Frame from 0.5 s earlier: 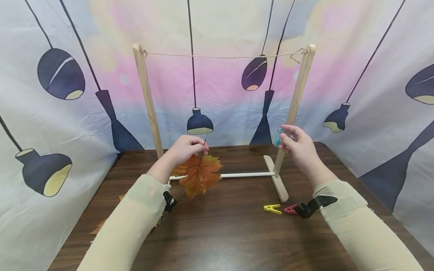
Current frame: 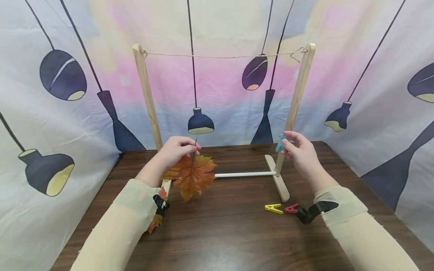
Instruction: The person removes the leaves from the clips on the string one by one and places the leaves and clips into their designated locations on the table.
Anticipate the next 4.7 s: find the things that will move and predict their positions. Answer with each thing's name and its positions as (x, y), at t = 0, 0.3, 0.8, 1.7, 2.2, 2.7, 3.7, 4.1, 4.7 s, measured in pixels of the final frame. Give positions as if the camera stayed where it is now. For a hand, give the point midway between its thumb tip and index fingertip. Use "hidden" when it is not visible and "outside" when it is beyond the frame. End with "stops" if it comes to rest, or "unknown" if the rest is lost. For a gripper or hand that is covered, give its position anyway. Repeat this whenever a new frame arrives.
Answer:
orange maple leaf: (193, 175) (188, 175) (179, 176) (153, 188) (143, 197) (141, 204) (138, 206) (139, 207) (138, 210)
light blue clothespin: (280, 144) (279, 144) (280, 148) (279, 154) (276, 162) (273, 172) (275, 184) (276, 186) (270, 193)
left hand: (193, 148) (188, 148) (178, 148) (158, 157) (152, 165) (149, 180) (157, 201) stops
right hand: (277, 136) (277, 138) (277, 141) (275, 147) (274, 155) (270, 166) (272, 178) (272, 182) (267, 190)

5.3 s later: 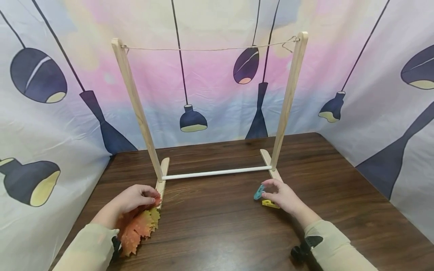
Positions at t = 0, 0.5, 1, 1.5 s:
light blue clothespin: (259, 193) (256, 196) (254, 199) (254, 202)
left hand: (151, 200) (155, 191) (157, 191) (160, 187)
right hand: (257, 191) (253, 194) (254, 198) (255, 203)

